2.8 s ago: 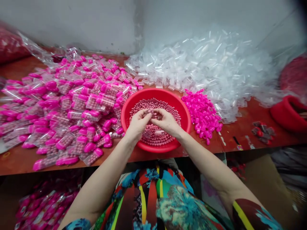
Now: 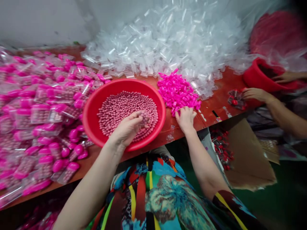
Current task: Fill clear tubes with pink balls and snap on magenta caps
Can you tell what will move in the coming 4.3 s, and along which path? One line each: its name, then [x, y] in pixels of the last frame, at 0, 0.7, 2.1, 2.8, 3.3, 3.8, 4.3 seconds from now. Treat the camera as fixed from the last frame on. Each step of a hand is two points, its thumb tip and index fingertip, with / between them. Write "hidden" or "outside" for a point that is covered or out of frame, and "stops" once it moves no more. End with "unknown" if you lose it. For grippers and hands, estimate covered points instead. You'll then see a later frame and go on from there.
clear plastic tube: [144, 119] hidden [137, 129] [136, 125] [135, 126] [28, 99] hidden
magenta cap: hidden [143, 113] [141, 120] [137, 117] [133, 116] [25, 90] hidden
clear plastic tube: [130, 129] [130, 129] [130, 129] [130, 129] [130, 129] [130, 129] [125, 122]
right hand: [177, 112]/[177, 112] [138, 114]/[136, 108] [150, 104]/[139, 106] [145, 96]/[136, 94] [132, 128]/[132, 115] [125, 124]/[118, 120] [122, 131]/[117, 115]

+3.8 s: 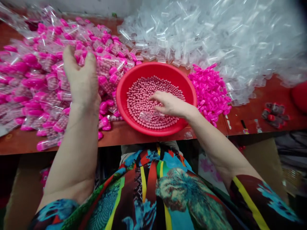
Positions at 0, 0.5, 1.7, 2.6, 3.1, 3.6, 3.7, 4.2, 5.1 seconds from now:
clear plastic tube: [157, 114] [155, 106] hidden hidden hidden hidden [143, 106] [158, 91] [160, 108]
left hand: [95, 56]/[83, 44] [154, 102]/[152, 98] unknown

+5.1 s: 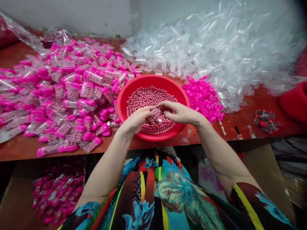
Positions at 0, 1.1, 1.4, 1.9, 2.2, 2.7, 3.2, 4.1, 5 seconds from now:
clear plastic tube: [156, 115] [146, 108] [147, 107] [164, 118] [160, 117] [160, 116] [157, 118] [161, 118] [156, 116]
magenta cap: hidden hidden hidden [182, 105] [163, 109] [162, 109] [158, 110] [164, 111] [155, 109]
left hand: [155, 116]/[161, 113] [146, 99]/[148, 101] [145, 99]/[150, 101] [166, 113]/[166, 110] [164, 111]/[163, 110] [163, 111]/[163, 111] [163, 112]/[160, 111] [167, 112]/[164, 114] [162, 108]/[159, 106]
right hand: [164, 114]/[154, 110] [182, 108]/[179, 106] [196, 118]/[191, 115] [177, 106]/[182, 103] [168, 111]/[162, 108] [167, 111]/[163, 107] [163, 113]/[156, 110] [169, 99]/[161, 92] [152, 117]/[153, 104]

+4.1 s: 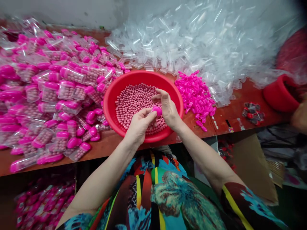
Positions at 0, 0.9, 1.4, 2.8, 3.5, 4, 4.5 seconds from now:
magenta cap: [157, 111] [147, 109] hidden hidden hidden hidden hidden
clear plastic tube: hidden hidden [149, 119] [138, 109] [141, 109] [143, 109] [151, 117]
left hand: [160, 112]/[157, 114] [155, 108]/[152, 106] unknown
right hand: [161, 98]/[153, 90] [145, 117]/[145, 104] [150, 121]/[148, 120] [140, 112]/[136, 98] [140, 122]/[136, 121] [145, 112]/[145, 103] [153, 112]/[150, 111]

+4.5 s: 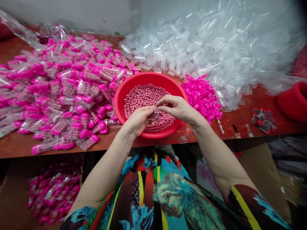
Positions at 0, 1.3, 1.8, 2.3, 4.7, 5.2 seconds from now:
right hand: [158, 109]/[156, 108] [157, 120]/[159, 118] [151, 120]/[153, 120] [161, 110]/[152, 111] unknown

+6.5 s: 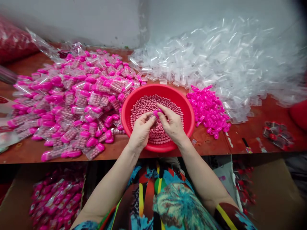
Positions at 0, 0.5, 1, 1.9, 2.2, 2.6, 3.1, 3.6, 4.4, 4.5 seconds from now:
magenta cap: [156, 113] [151, 116] [150, 113] [147, 116] [152, 113] [156, 115] [154, 116] [155, 114] stops
right hand: [159, 113]/[155, 104] [148, 131]/[147, 109] [149, 126]/[149, 108] [151, 127]/[149, 111] [150, 126]/[150, 108] [159, 114]/[155, 111] [153, 124]/[151, 114] [151, 127]/[152, 111] [151, 125]/[153, 109] [152, 124]/[153, 110]

